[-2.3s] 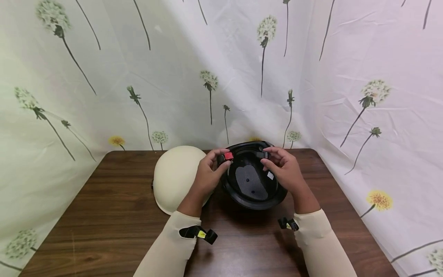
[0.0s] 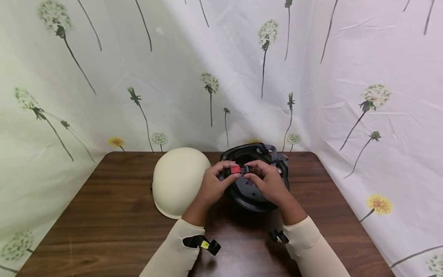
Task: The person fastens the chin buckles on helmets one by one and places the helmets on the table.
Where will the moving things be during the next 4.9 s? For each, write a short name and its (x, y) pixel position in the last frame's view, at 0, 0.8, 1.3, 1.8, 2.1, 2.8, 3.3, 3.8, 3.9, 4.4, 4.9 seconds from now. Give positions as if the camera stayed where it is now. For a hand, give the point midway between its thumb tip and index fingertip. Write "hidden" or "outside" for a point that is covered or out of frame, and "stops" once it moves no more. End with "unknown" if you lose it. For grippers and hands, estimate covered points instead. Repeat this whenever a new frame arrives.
left hand: (229, 170) (230, 172) (232, 174) (231, 168) (230, 168) (229, 171) (231, 175) (231, 173) (232, 174) (235, 177) (236, 181)
right hand: (235, 171) (235, 174) (234, 175) (235, 171) (236, 170) (257, 158) (263, 160) (265, 160) (265, 160) (269, 158) (268, 153)

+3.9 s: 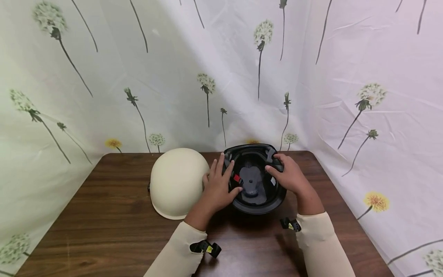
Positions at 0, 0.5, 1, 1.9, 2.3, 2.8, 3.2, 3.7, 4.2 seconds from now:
left hand: (229, 174) (232, 178) (233, 181) (234, 185) (229, 174) (242, 147) (250, 147) (253, 149) (253, 152)
right hand: (262, 161) (265, 159) (264, 154) (248, 154) (250, 155) (253, 152) (252, 153) (252, 157) (255, 171)

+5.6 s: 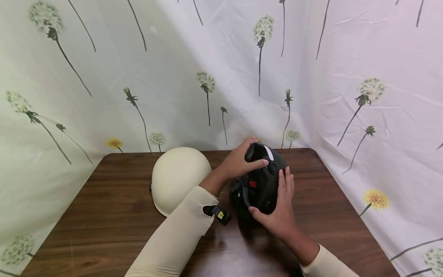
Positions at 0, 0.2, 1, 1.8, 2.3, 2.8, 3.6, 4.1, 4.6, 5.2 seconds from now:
black helmet: (260, 182) (263, 181) (270, 176) (269, 175) (266, 176) (263, 175) (258, 176) (257, 177) stops
left hand: (254, 150) (254, 150) (244, 151) (233, 154) (235, 156) (232, 160) stops
right hand: (257, 188) (258, 188) (255, 187) (245, 188) (241, 188) (240, 190) (233, 191) (239, 189) (238, 191) (236, 192)

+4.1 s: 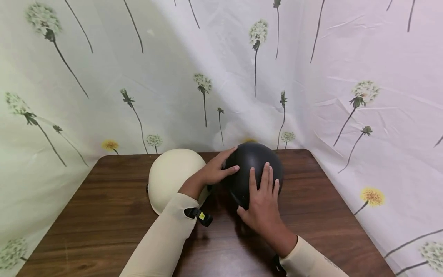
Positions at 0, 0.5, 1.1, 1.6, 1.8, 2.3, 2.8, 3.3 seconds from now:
black helmet: (253, 176) (251, 176) (251, 177) (251, 178) (251, 177) (245, 180) stops

